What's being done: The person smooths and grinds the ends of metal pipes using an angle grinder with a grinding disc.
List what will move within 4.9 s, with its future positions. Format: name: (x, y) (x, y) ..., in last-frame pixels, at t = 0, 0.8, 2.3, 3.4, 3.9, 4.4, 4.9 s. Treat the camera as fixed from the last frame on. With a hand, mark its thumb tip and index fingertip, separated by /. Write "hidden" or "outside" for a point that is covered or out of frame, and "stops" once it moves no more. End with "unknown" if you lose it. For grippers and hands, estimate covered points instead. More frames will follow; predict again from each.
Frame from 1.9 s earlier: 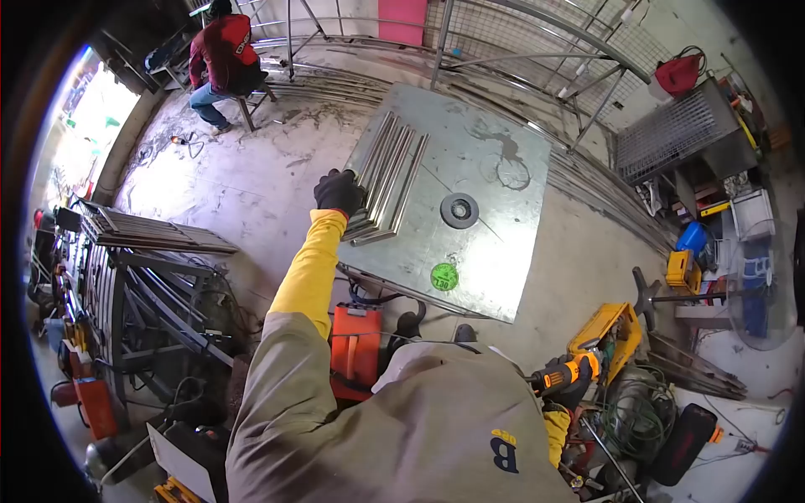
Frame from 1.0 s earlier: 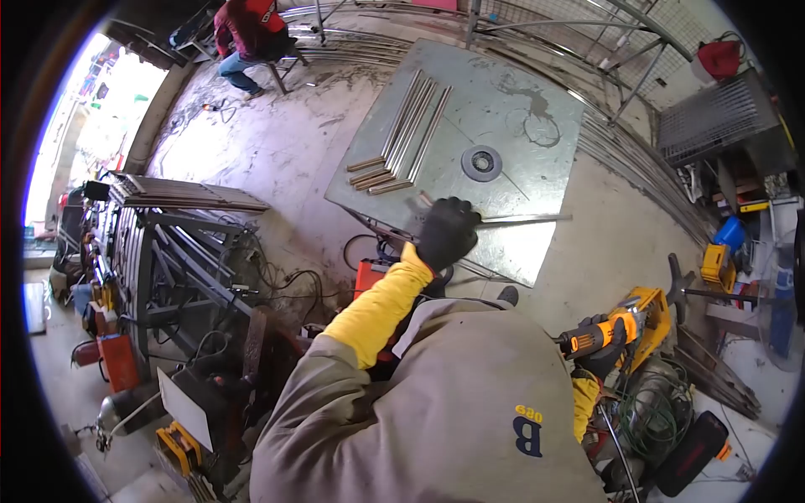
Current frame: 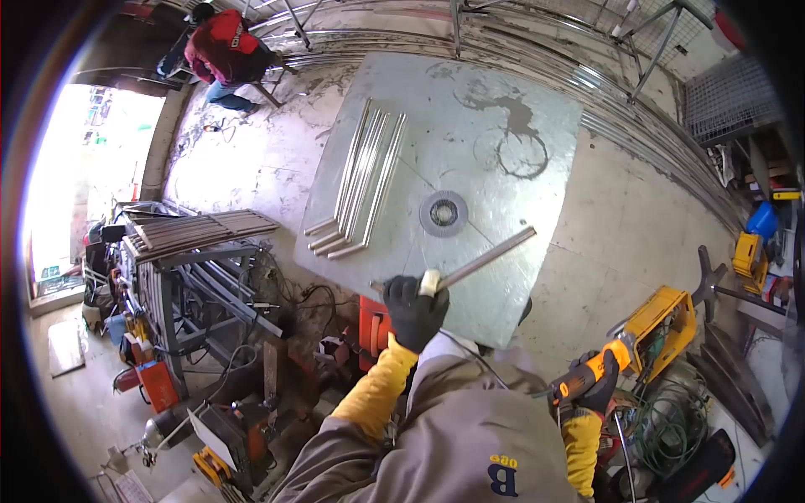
bent steel pipe: (455, 277) (456, 276) (464, 310) (464, 320) stops
yellow angle grinder: (596, 368) (587, 362) (550, 374) (543, 367) stops
left hand: (443, 292)/(435, 275) (442, 294)/(436, 275) (453, 318)/(466, 301) (451, 331)/(459, 317) stops
right hand: (610, 350)/(597, 354) (596, 354)/(587, 351) (525, 394)/(550, 370) (520, 389)/(544, 367) stops

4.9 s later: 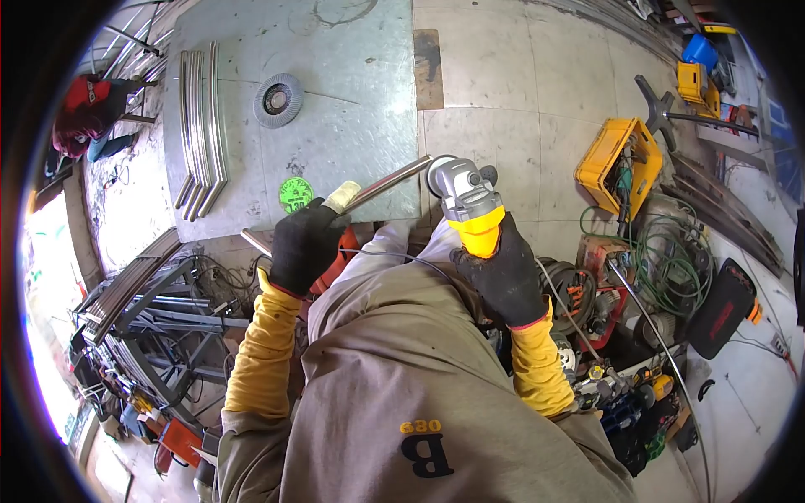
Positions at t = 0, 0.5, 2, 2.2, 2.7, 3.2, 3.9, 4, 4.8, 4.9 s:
bent steel pipe: (356, 200) (356, 199) (359, 201) (359, 201) (356, 203) (356, 203) (365, 214) (370, 222) (379, 240) (381, 240)
yellow angle grinder: (474, 215) (471, 212) (475, 207) (473, 207) (475, 209) (472, 207) (473, 227) (474, 230) (462, 231) (462, 229)
left hand: (343, 220)/(347, 196) (344, 219)/(346, 196) (349, 222)/(349, 195) (349, 222)/(348, 195) (348, 222)/(347, 196) (349, 223)/(350, 197) (356, 242)/(352, 221) (359, 247)/(358, 225) (375, 266)/(373, 246) (378, 265)/(374, 245)
right hand: (459, 253)/(482, 212) (458, 252)/(483, 214) (460, 246)/(479, 210) (458, 247)/(479, 212) (459, 249)/(479, 215) (457, 247)/(475, 212) (457, 267)/(475, 226) (458, 270)/(477, 231) (452, 269)/(479, 219) (451, 268)/(476, 218)

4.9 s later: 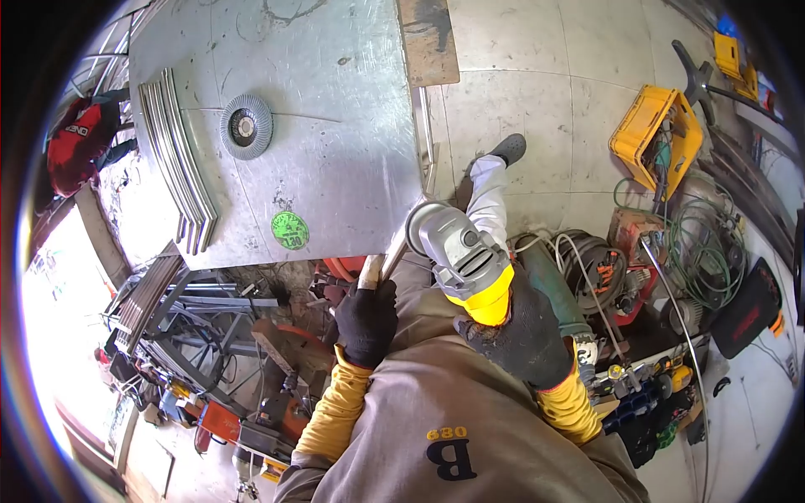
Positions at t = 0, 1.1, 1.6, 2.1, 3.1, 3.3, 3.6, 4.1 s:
bent steel pipe: (390, 260) (398, 263) (397, 263) (396, 263) (394, 263) (400, 263) (406, 264) (343, 259)
yellow angle grinder: (474, 273) (473, 272) (471, 273) (474, 269) (482, 277) (504, 275) (518, 274) (550, 268)
left hand: (388, 288)/(383, 266) (394, 294)/(386, 261) (391, 291)/(386, 263) (388, 288)/(386, 262) (389, 289)/(381, 264) (384, 291)/(385, 276) (386, 289)/(395, 292) (344, 291)/(365, 288)
right hand: (460, 318)/(491, 260) (458, 321)/(484, 259) (457, 325)/(483, 255) (459, 325)/(482, 259) (468, 331)/(490, 271) (485, 332)/(501, 280) (503, 327)/(515, 281) (525, 318)/(538, 281)

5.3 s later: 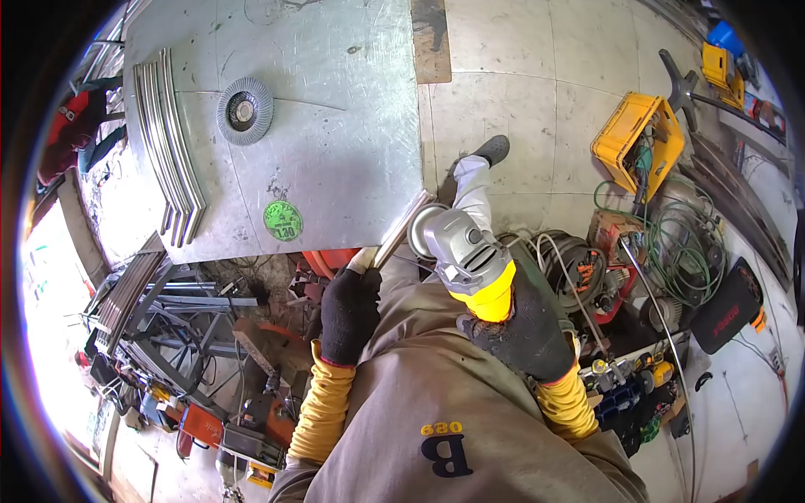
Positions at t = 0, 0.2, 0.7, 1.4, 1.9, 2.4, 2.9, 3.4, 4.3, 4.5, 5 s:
yellow angle grinder: (477, 268) (474, 265) (470, 266) (471, 264) (470, 263) (472, 261) (469, 262) (471, 259) (490, 260) (495, 264) (476, 255)
left hand: (370, 277)/(375, 255) (371, 276)/(376, 253) (372, 277)/(377, 255) (372, 273)/(377, 257) (370, 269)/(381, 260) (370, 269)/(379, 287) (368, 265)/(378, 288) (367, 258)/(374, 293) (374, 267)/(384, 294) (368, 264)/(383, 281) (369, 263)/(383, 263)
right hand: (461, 322)/(488, 263) (459, 317)/(487, 257) (456, 316)/(482, 262) (456, 316)/(480, 253) (454, 314)/(478, 251) (454, 314)/(477, 252) (454, 317)/(477, 254) (455, 317)/(476, 253) (473, 317)/(485, 270) (481, 318)/(490, 275) (460, 313)/(480, 251)

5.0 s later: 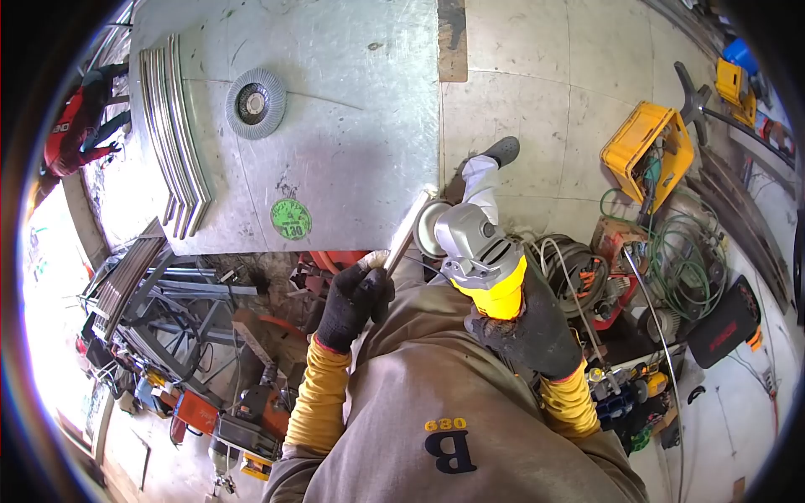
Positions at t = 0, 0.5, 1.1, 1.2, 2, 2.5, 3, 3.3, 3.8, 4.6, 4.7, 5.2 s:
yellow angle grinder: (487, 265) (479, 266) (486, 264) (478, 266) (477, 263) (491, 266) (501, 272) (486, 270) (489, 268) (514, 268) (516, 269) (486, 278)
left hand: (377, 266)/(391, 265) (376, 267)/(390, 264) (380, 274)/(393, 276) (381, 271)/(392, 279) (379, 265)/(385, 292) (382, 271)/(388, 297) (382, 267)/(392, 265) (387, 271)/(397, 260) (385, 265)/(394, 285) (378, 265)/(386, 277) (374, 268)/(382, 274) (376, 277)/(388, 260)
right hand: (468, 322)/(491, 260) (460, 328)/(482, 261) (466, 322)/(491, 257) (464, 325)/(487, 258) (460, 325)/(481, 257) (478, 320)/(488, 277) (487, 322)/(497, 277) (469, 331)/(491, 270) (468, 322)/(496, 259) (492, 326)/(504, 282) (495, 324)/(507, 284) (470, 336)/(492, 273)

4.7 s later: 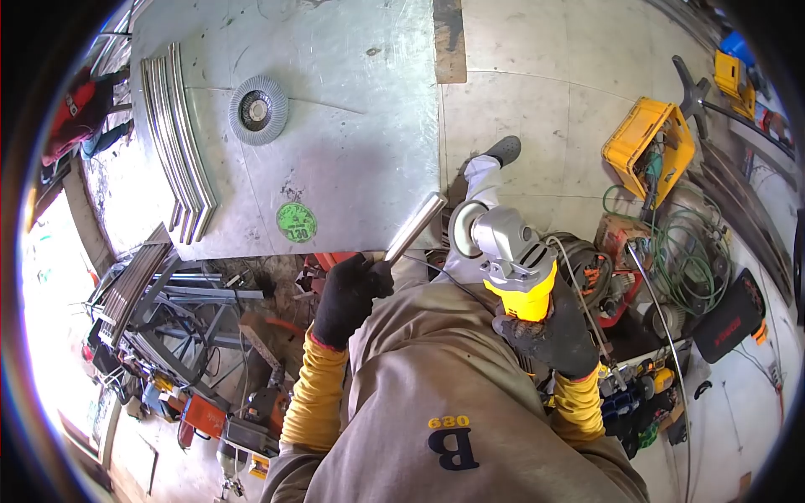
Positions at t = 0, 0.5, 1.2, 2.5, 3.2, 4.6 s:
yellow angle grinder: (518, 267) (489, 277) (487, 273) (495, 268) (479, 275) (485, 270)
right hand: (499, 322)/(510, 282) (474, 334)/(495, 272) (470, 326)/(497, 261) (478, 326)/(502, 262) (465, 327)/(490, 271) (467, 324)/(491, 264)

